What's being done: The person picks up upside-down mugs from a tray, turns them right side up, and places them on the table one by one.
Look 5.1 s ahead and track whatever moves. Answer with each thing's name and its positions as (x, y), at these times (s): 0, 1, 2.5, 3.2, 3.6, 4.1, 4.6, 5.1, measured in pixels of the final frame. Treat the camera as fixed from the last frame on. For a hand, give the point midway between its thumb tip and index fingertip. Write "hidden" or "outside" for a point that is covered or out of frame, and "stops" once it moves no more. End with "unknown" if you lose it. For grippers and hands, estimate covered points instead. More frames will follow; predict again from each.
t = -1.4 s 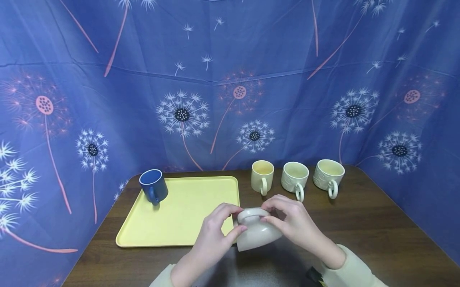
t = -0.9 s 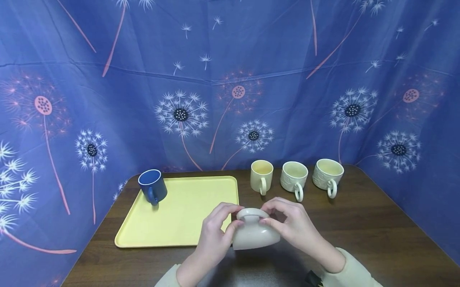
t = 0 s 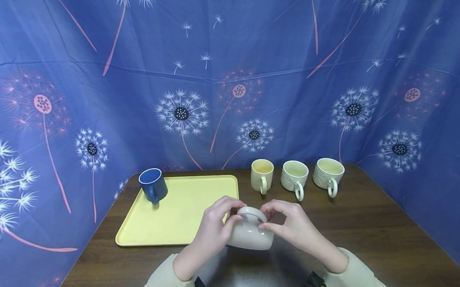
light gray mug: (249, 231) (244, 239) (241, 228) (249, 209) (258, 205) (266, 202) stops
left hand: (250, 214) (250, 219) (256, 219) (233, 202) (210, 194) (181, 190) (165, 188) (155, 191)
right hand: (264, 224) (258, 230) (257, 235) (263, 228) (269, 223) (274, 220) stops

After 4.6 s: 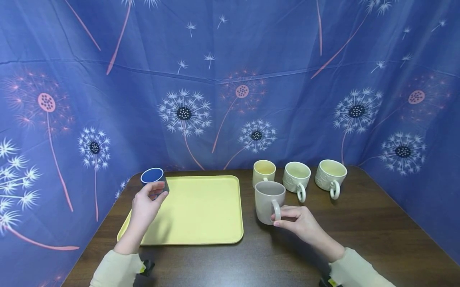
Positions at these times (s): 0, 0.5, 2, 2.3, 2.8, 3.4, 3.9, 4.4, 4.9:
dark blue mug: (155, 184) (155, 184) (155, 185) (155, 185) (155, 185) (155, 185) (157, 188) (162, 189) (168, 192)
left hand: (167, 189) (158, 191) (156, 200) (156, 199) (155, 198) (156, 199) (157, 198) (158, 196) (163, 197)
right hand: (278, 222) (278, 221) (278, 233) (279, 234) (280, 234) (285, 232) (291, 228) (292, 225) (292, 223)

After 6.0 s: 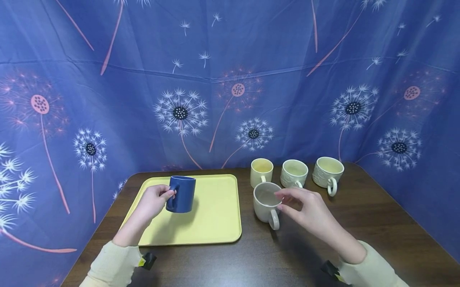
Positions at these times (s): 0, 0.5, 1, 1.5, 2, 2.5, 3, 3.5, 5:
dark blue mug: (181, 195) (190, 198) (200, 203) (215, 210) (228, 214) (237, 221) (241, 229) (243, 234) (253, 232)
left hand: (176, 196) (183, 198) (194, 203) (208, 209) (222, 213) (233, 218) (240, 224) (242, 228) (248, 223)
right hand: (283, 203) (281, 196) (275, 196) (266, 199) (256, 204) (251, 209) (247, 218) (246, 224) (260, 218)

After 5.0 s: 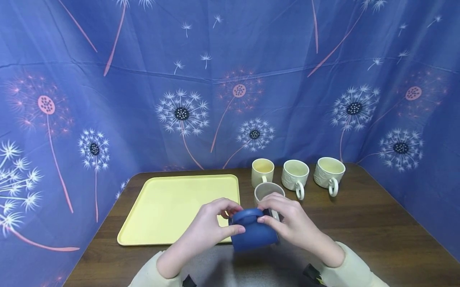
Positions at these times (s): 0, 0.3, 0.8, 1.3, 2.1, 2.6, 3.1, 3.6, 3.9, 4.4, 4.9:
dark blue mug: (254, 231) (257, 228) (258, 227) (256, 229) (248, 232) (246, 236) (243, 241) (243, 242) (243, 240) (244, 228) (251, 212)
left hand: (249, 223) (249, 220) (249, 218) (249, 220) (250, 217) (250, 221) (250, 225) (252, 228) (253, 226) (247, 214) (234, 208)
right hand: (261, 218) (265, 215) (269, 214) (270, 215) (267, 225) (266, 228) (257, 236) (257, 240) (259, 239) (266, 235) (277, 227)

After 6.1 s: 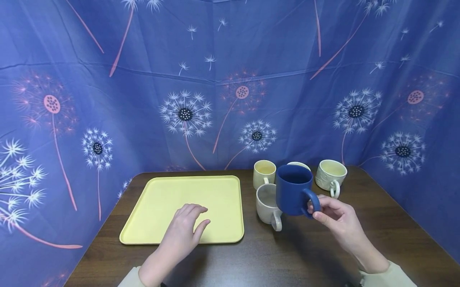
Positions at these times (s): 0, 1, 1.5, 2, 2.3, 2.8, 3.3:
dark blue mug: (294, 190) (310, 198) (308, 201) (306, 206) (307, 207) stops
left hand: (212, 218) (205, 223) stops
right hand: (317, 212) (327, 217) (323, 219) (321, 224) (322, 227) (323, 233) (322, 236)

